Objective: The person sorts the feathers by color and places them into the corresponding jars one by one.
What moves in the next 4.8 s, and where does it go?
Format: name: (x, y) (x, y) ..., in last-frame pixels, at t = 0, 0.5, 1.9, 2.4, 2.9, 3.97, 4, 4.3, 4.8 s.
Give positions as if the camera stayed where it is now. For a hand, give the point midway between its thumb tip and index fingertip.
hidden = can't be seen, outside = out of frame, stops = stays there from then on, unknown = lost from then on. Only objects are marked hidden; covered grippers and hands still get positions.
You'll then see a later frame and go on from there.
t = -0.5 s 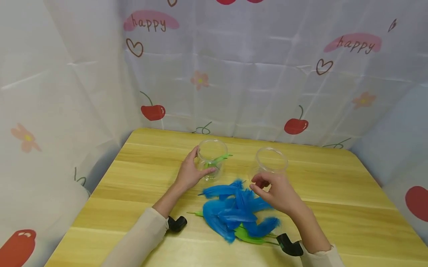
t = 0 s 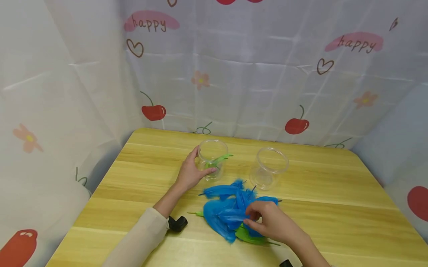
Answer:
green feather: (248, 237) (248, 237) (242, 233) (254, 227) (268, 220) (254, 176) (254, 175) (254, 166) (250, 153)
right hand: (246, 221) (241, 238) (249, 234) (258, 223) (265, 214) (263, 169) (263, 167) (264, 159) (263, 145)

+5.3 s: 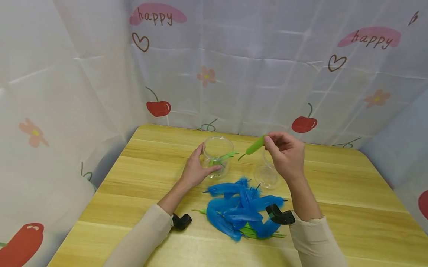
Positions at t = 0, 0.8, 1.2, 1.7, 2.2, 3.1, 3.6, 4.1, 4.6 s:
green feather: (254, 147) (245, 140) (237, 144) (229, 150) (222, 158) (222, 158) hidden hidden hidden
right hand: (267, 139) (259, 132) (249, 136) (240, 143) (239, 148) (235, 161) (227, 172) (218, 183) (209, 194)

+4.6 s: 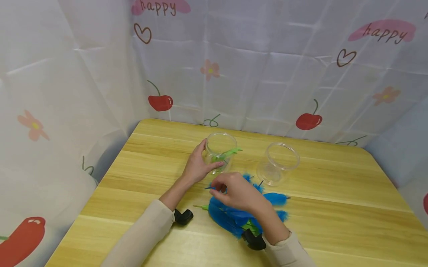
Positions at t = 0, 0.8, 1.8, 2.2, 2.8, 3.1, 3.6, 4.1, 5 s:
green feather: (205, 208) (205, 208) (199, 206) (199, 205) (200, 205) (203, 200) (210, 191) (219, 177) (234, 151)
right hand: (212, 191) (202, 200) (203, 207) (203, 207) (207, 207) (203, 205) (206, 189) (217, 178) (242, 147)

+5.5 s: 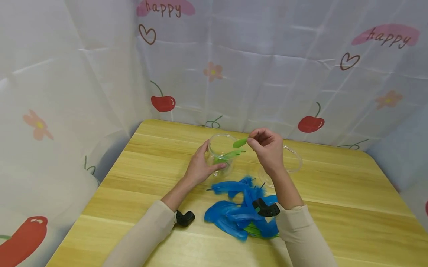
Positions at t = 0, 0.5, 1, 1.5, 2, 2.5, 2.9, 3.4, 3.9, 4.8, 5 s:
green feather: (241, 142) (231, 151) (229, 156) (229, 156) hidden hidden hidden hidden hidden hidden hidden
right hand: (251, 139) (241, 144) (246, 147) (251, 153) (255, 163) (255, 183) (256, 195) (260, 216) (261, 234) (257, 236) (257, 236)

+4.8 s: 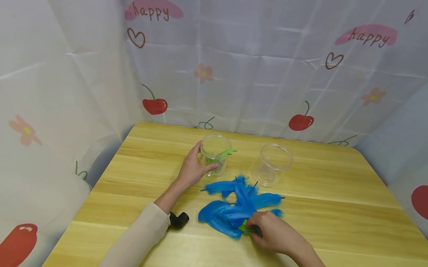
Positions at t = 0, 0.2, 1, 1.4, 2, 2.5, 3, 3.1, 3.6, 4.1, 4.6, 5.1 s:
green feather: (246, 227) (245, 226) (246, 226) (248, 223) (252, 214) (259, 199) (265, 180) (266, 177) (266, 160) (264, 146) (261, 139) (250, 138)
right hand: (250, 233) (250, 233) (252, 231) (256, 229) (260, 221) (264, 207) (269, 184) (269, 181) (271, 163) (268, 147) (265, 140) (254, 140)

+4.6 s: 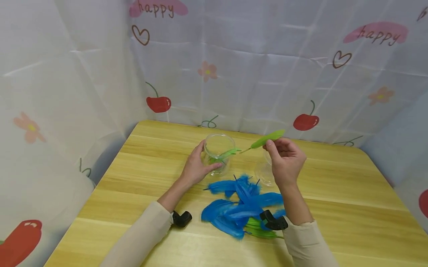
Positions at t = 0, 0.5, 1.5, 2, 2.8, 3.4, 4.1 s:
green feather: (266, 139) (254, 138) (232, 151) (225, 154) stops
right hand: (270, 140) (258, 139) (239, 150) (237, 151) (255, 168) (260, 180) (262, 203)

